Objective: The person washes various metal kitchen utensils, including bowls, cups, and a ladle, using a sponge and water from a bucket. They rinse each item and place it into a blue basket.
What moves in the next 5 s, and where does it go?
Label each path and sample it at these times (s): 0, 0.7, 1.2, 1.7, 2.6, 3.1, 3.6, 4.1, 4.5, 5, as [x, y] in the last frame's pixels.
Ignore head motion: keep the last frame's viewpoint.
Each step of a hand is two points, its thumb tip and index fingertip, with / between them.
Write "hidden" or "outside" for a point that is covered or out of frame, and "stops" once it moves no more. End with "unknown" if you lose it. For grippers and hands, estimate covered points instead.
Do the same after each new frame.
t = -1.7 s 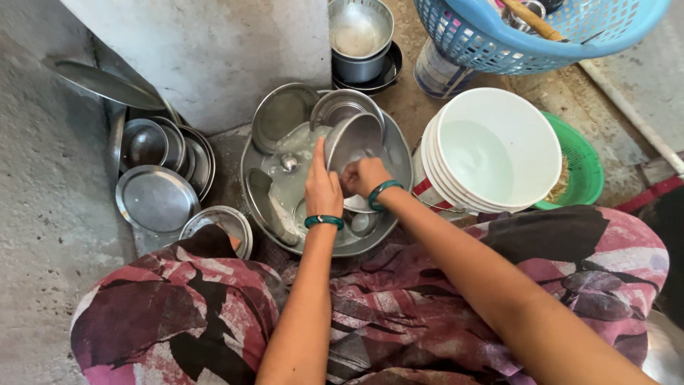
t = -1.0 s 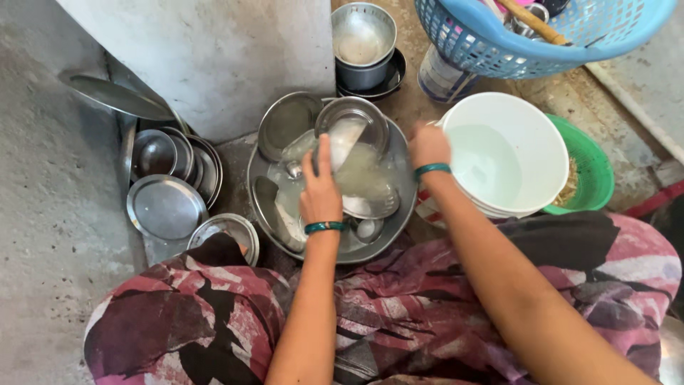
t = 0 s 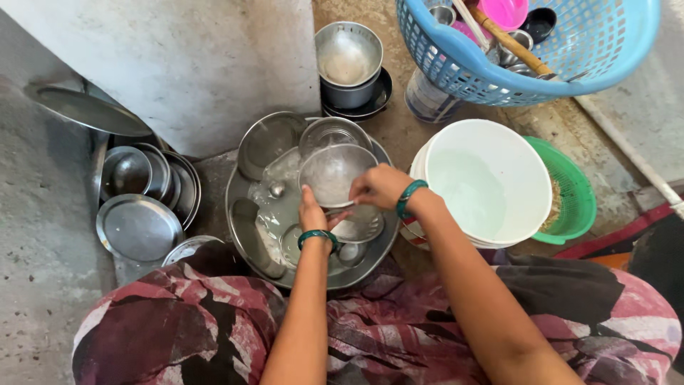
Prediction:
large steel bowl: [338, 175] [470, 198] [451, 183] [580, 89] [514, 11] stops
fluted steel plate: [358, 222] [358, 222] [352, 216] [345, 212] [334, 209] [336, 180] [332, 177] [318, 188] [324, 170] [351, 167]
left hand: [305, 184]/[325, 186] [324, 216]/[315, 216] [325, 218]/[307, 219] [330, 219]/[319, 216] [315, 217]/[305, 213] [300, 188]/[294, 189] [294, 184]/[290, 180] [280, 185]/[281, 180] [278, 178]/[299, 169] [312, 181]/[317, 178]
right hand: [359, 200]/[354, 194] [463, 178]/[462, 179] [435, 188]/[437, 190] [653, 106]/[644, 101] [543, 92]/[537, 83] [481, 185]/[471, 193] [369, 179]/[356, 179] [305, 230]/[293, 200] [310, 211]/[309, 202] [468, 138]/[459, 141]

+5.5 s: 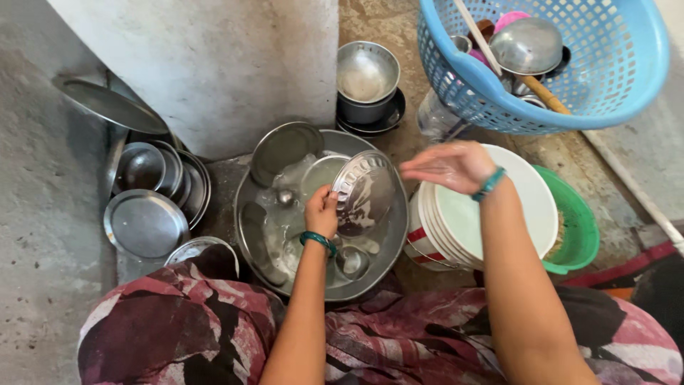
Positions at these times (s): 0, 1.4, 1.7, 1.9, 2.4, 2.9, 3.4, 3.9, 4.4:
fluted steel plate: [363, 194] [363, 226] [368, 226] [361, 203] [353, 181] [510, 176] [471, 211] [468, 205] [476, 219]
left hand: [333, 194]/[334, 189] [370, 213]/[363, 201] [369, 215]/[359, 201] [345, 194]/[337, 200] [303, 177]/[320, 196] [353, 196]/[355, 191] [351, 205]/[353, 203] [346, 219]/[348, 219] [341, 229]/[343, 228]
right hand: [442, 155]/[422, 163] [352, 180]/[366, 174] [355, 172]/[372, 174] [364, 152]/[379, 164] [357, 162]/[368, 136] [538, 131]/[544, 146] [434, 225]/[437, 224] [438, 211]/[447, 188] [472, 242]/[483, 239]

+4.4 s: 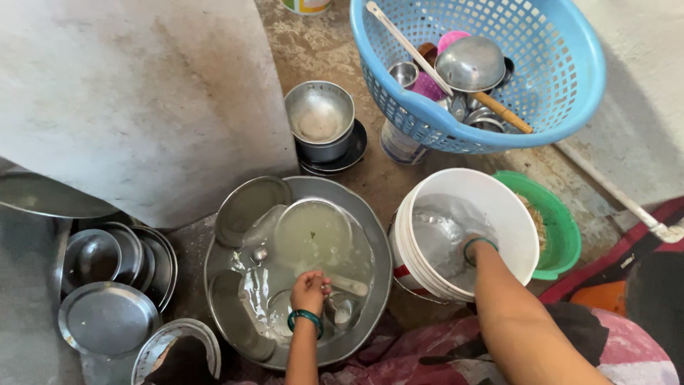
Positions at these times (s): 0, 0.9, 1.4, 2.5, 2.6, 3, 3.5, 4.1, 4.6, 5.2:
fluted steel plate: [451, 235] [649, 40] [508, 76] stops
small steel bowl: hidden hidden hidden [284, 266] [290, 251] [306, 267] [314, 265] [329, 243] [335, 250] [299, 261]
left hand: [319, 275]/[320, 273] [319, 272]/[321, 271] [296, 265]/[295, 265] [274, 266]/[278, 268] [278, 257]/[281, 255] [293, 245]/[301, 242] [285, 253]/[320, 244] [305, 249]/[306, 236] [304, 239]/[312, 226] [272, 256]/[289, 250]
right hand: [453, 255]/[463, 248] [674, 58]/outside [523, 154]/[520, 156] [447, 200]/[440, 203] [442, 189]/[433, 191] [299, 262]/[287, 251] [313, 254]/[322, 256] [437, 207]/[436, 212] [329, 242]/[322, 239] [303, 275]/[302, 262]

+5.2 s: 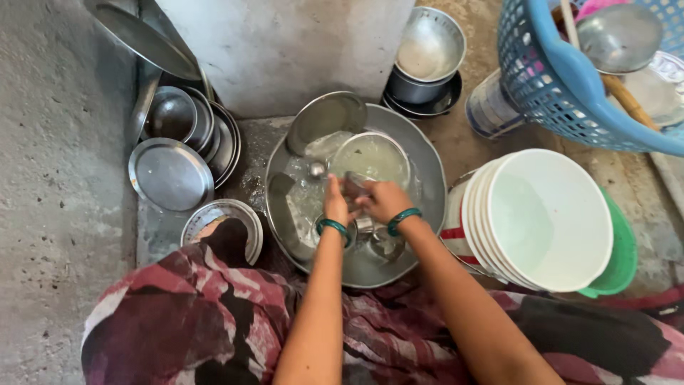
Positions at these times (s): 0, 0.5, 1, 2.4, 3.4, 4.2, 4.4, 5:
small steel bowl: [356, 192] [382, 162] [371, 185] [365, 203] [472, 209] [612, 83] stops
left hand: [331, 178]/[345, 181] [334, 183]/[342, 187] [345, 179]/[348, 178] [346, 175]/[362, 180] [370, 241]/[370, 223] [375, 232]/[370, 216] [350, 215]/[344, 201] [338, 182]/[314, 184]
right hand: [361, 205]/[363, 193] [382, 179]/[378, 179] [362, 224]/[356, 203] [391, 184]/[391, 203] [473, 204]/[476, 208] [664, 139]/[660, 129] [625, 155]/[621, 149] [516, 186]/[509, 182]

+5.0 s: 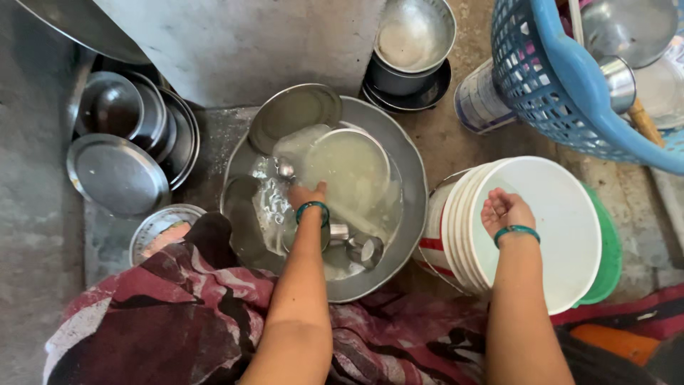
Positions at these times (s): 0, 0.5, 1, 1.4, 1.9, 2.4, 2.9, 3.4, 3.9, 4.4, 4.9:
steel ladle: [324, 201] [322, 181] [344, 198] [318, 237] [310, 234] [382, 204] [385, 202] [390, 195] [398, 189] [426, 175] [456, 148]
left hand: [321, 185]/[295, 185] [321, 161]/[317, 161] [380, 178]/[377, 169] [358, 217]/[357, 204] [360, 228]/[358, 219] [382, 218]/[388, 212] [389, 210]/[394, 212] [395, 206]/[394, 204] [410, 200]/[414, 205] [417, 198]/[414, 202] [380, 146]/[378, 143]
right hand: [506, 195]/[500, 190] [483, 190]/[474, 190] [519, 189]/[508, 172] [384, 210]/[373, 180] [378, 225]/[376, 213] [530, 163]/[517, 169] [524, 176]/[507, 173] [397, 178]/[397, 173] [432, 158]/[439, 169] [568, 148]/[596, 178] [654, 160]/[645, 161]

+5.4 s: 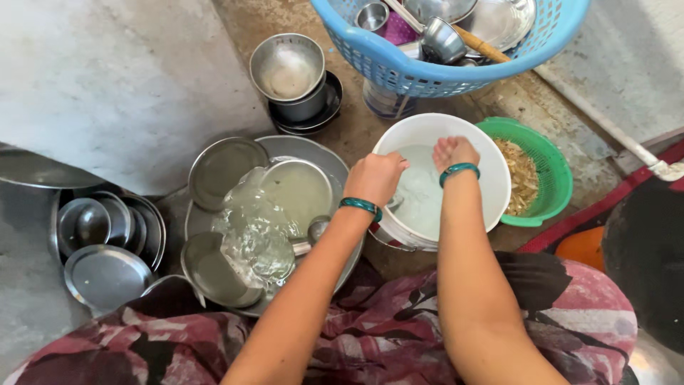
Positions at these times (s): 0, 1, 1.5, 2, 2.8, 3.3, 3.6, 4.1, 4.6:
steel ladle: [392, 190] [387, 195] [334, 131] [357, 46] [467, 52] [467, 52] [467, 52] hidden hidden
small steel cup: [301, 247] [301, 247] [301, 247] [301, 247] [301, 247] [299, 253] [290, 234] [256, 231] [270, 245]
left hand: [401, 165]/[396, 164] [393, 172]/[384, 168] [249, 119]/[261, 124] [372, 52]/[361, 48] [290, 235]/[282, 234] [308, 236]/[306, 243] [301, 213]/[302, 221] [292, 209]/[295, 208] [277, 219]/[277, 219]
right hand: [456, 139]/[449, 139] [435, 167]/[425, 163] [439, 182]/[432, 174] [429, 179]/[422, 172] [440, 161]/[431, 157] [449, 169]/[442, 169] [429, 126]/[412, 119] [296, 232]/[285, 199] [296, 221]/[314, 220]

